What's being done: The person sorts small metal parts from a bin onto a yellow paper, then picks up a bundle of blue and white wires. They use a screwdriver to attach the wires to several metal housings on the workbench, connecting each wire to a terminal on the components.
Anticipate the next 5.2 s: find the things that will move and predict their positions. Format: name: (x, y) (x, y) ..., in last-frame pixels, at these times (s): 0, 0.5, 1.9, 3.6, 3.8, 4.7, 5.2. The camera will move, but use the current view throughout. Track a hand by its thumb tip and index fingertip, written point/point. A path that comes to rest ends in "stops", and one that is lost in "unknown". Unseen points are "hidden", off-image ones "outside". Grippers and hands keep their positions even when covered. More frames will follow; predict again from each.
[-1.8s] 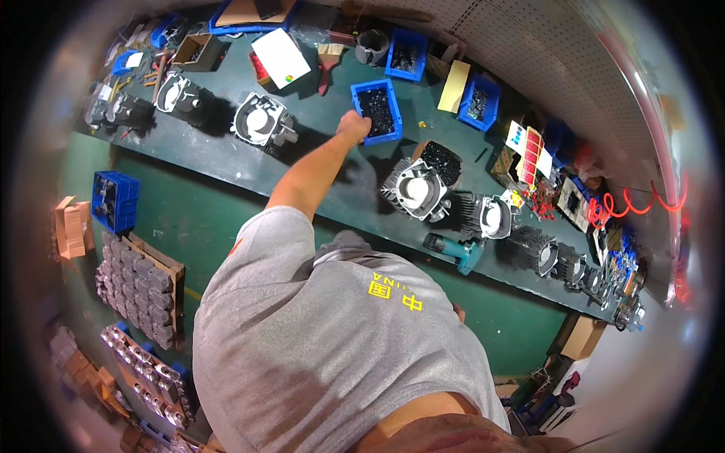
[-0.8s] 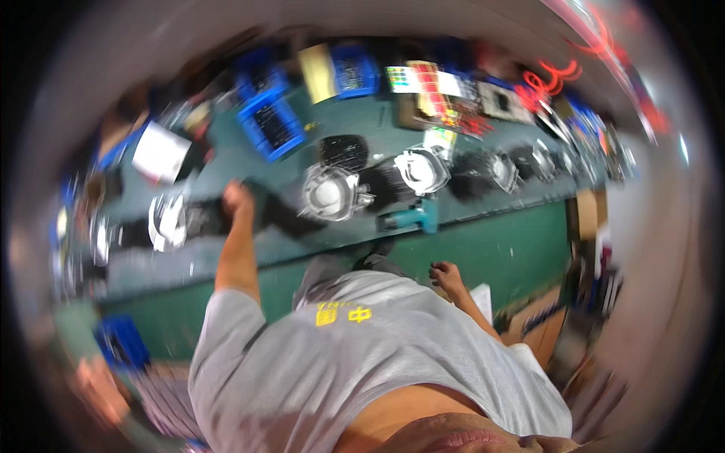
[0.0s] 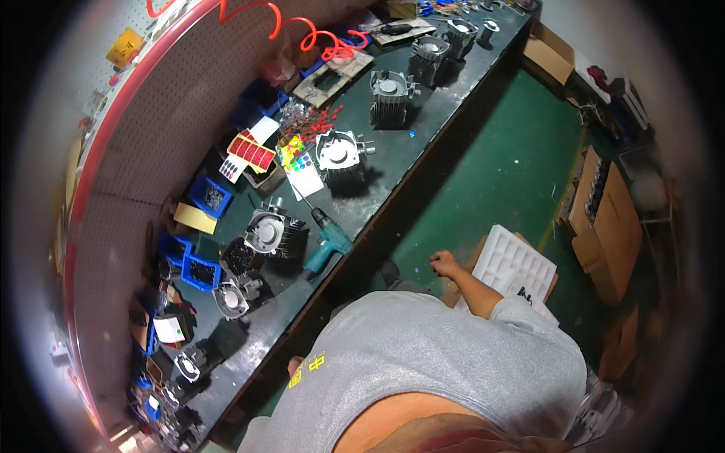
left hand: (302, 358)/(301, 361) (318, 324)/(320, 325) (395, 223)/(394, 228) (449, 19)/(435, 18) (442, 21)/(427, 20) (441, 34)/(437, 35) (431, 28)/(427, 29)
right hand: (432, 264)/(430, 262) (448, 256)/(445, 254) (493, 239)/(490, 235) (576, 133)/(574, 134) (575, 122)/(573, 124) (563, 91)/(562, 92) (564, 99)/(563, 100)

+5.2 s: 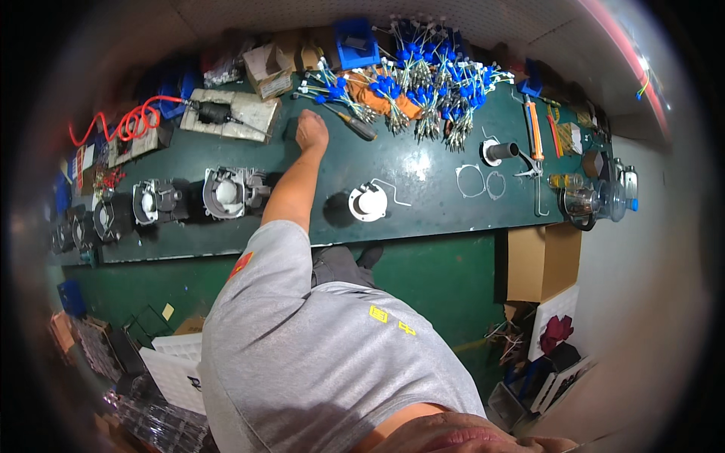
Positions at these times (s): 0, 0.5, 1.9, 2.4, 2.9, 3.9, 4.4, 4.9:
bundle of blue and white wires: (334, 92) (334, 90) (213, 325) (142, 339) (89, 296) (56, 280) (57, 329) (42, 310)
left hand: (321, 116)/(315, 113) (352, 97)/(346, 105) (244, 300)/(243, 291) (201, 342)/(200, 340) (96, 322)/(96, 321) (99, 305)/(98, 300) (70, 314)/(72, 311) (53, 301)/(54, 298)
right hand: (425, 339)/(426, 337) (418, 342)/(418, 340) (270, 301)/(267, 292) (194, 318)/(194, 311) (135, 283)/(135, 279) (89, 274)/(89, 270) (79, 310)/(76, 306) (62, 299)/(63, 297)

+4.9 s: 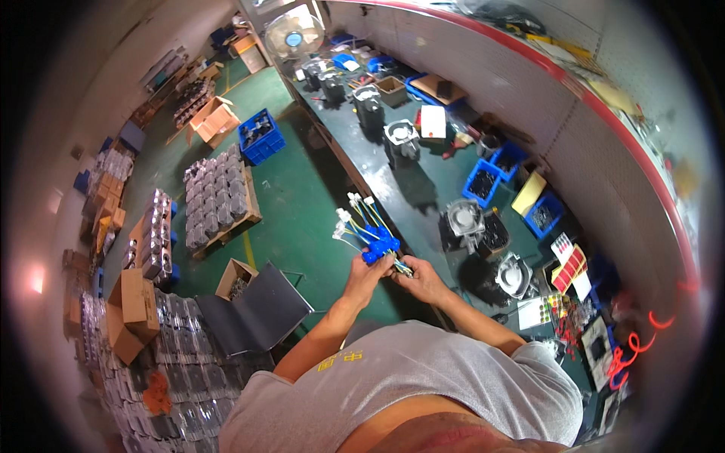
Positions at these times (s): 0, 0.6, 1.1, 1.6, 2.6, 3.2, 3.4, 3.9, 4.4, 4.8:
bundle of blue and white wires: (379, 243) (301, 186) (311, 136) (332, 90) (359, 91) (362, 70) (359, 63) (352, 62) (356, 62) (362, 61)
large dark scissors: hidden hidden hidden hidden (377, 85) (356, 69) (340, 55) (347, 86) (356, 90) (360, 88)
left hand: (389, 258)/(389, 251) (315, 199)/(317, 200) (317, 146)/(319, 145) (312, 80)/(312, 83) (371, 86)/(368, 83) (351, 65)/(351, 66) (337, 59)/(339, 58) (333, 87)/(340, 77) (345, 91)/(349, 84) (345, 89)/(348, 83)
right hand: (395, 277)/(397, 274) (313, 206)/(317, 209) (320, 153)/(323, 152) (329, 106)/(331, 109) (339, 97)/(341, 100) (342, 78)/(348, 82) (340, 74)/(347, 77) (334, 78)/(338, 79) (337, 77)/(341, 78) (342, 77)/(344, 79)

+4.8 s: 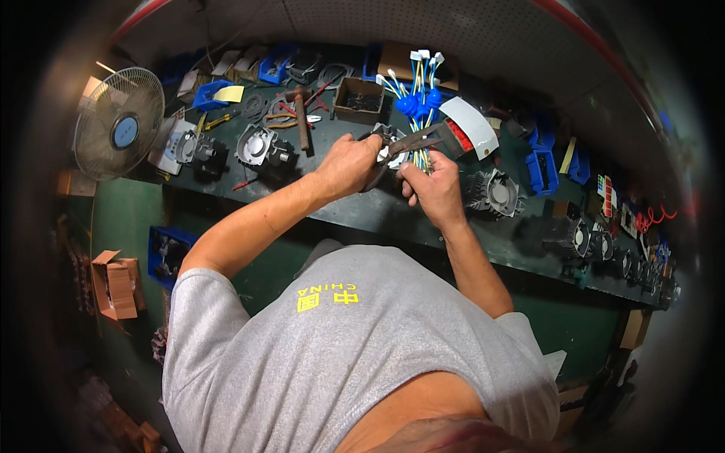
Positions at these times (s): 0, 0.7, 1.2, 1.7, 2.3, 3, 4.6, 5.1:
bundle of blue and white wires: (419, 106) (453, 145) (426, 151) (362, 167) (326, 175) (221, 226) (184, 141) (174, 134)
large dark scissors: (397, 149) (332, 174) (321, 113) (321, 113) (321, 113) (321, 113) hidden hidden
single wire with blue grommet: hidden hidden hidden hidden (306, 185) (205, 237) (150, 163) (156, 154)
left hand: (373, 166)/(372, 153) (338, 187)/(335, 193) (370, 160)/(373, 158) (374, 186)/(377, 184) (323, 192)/(326, 197) (214, 241)/(219, 237) (160, 154)/(156, 150) (160, 147)/(161, 145)
right hand: (404, 165)/(404, 166) (439, 188)/(439, 178) (417, 199)/(412, 192) (367, 216)/(364, 210) (326, 201)/(325, 205) (222, 260)/(224, 247) (181, 169)/(186, 166) (168, 170)/(172, 163)

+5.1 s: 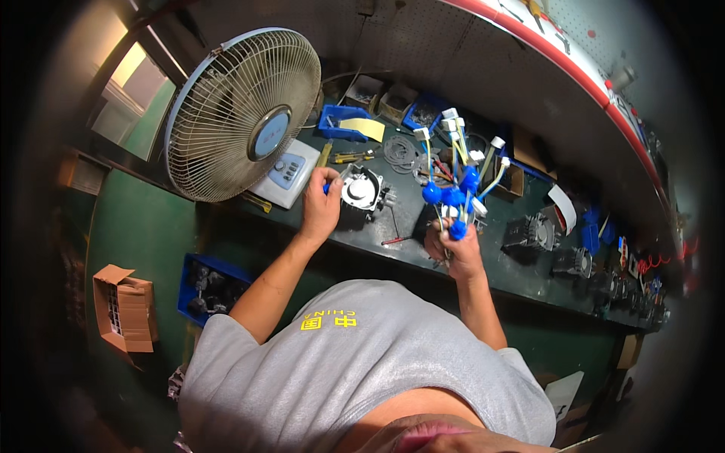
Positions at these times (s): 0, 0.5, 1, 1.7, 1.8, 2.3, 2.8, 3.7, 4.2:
bundle of blue and white wires: (457, 195) (489, 259) (487, 250) (490, 241) (489, 239) (486, 251) (425, 177) (388, 159) (388, 161)
single wire with blue grommet: (327, 187) (324, 204) (328, 199) (325, 195) (327, 193) (320, 190) (331, 181) (307, 225) (309, 220)
left hand: (341, 180)/(337, 176) (339, 196)/(333, 193) (339, 193)/(336, 190) (335, 191)/(331, 189) (337, 189)/(334, 186) (330, 183)/(329, 182) (335, 177)/(332, 179) (309, 225)/(307, 226) (315, 219)/(311, 219)
right hand: (441, 236)/(434, 226) (450, 316)/(473, 246) (445, 309)/(462, 241) (488, 261)/(484, 236) (485, 257)/(478, 242) (474, 277)/(472, 263) (403, 201)/(408, 207) (381, 181)/(384, 183) (380, 182)/(382, 180)

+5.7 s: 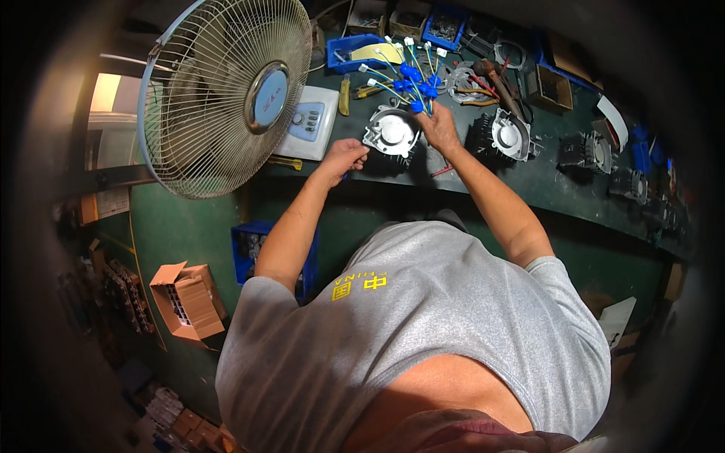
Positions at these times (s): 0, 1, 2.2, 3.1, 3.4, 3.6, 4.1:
single wire with blue grommet: (346, 173) (352, 184) (357, 191) (353, 191) (347, 172) (358, 190) hidden

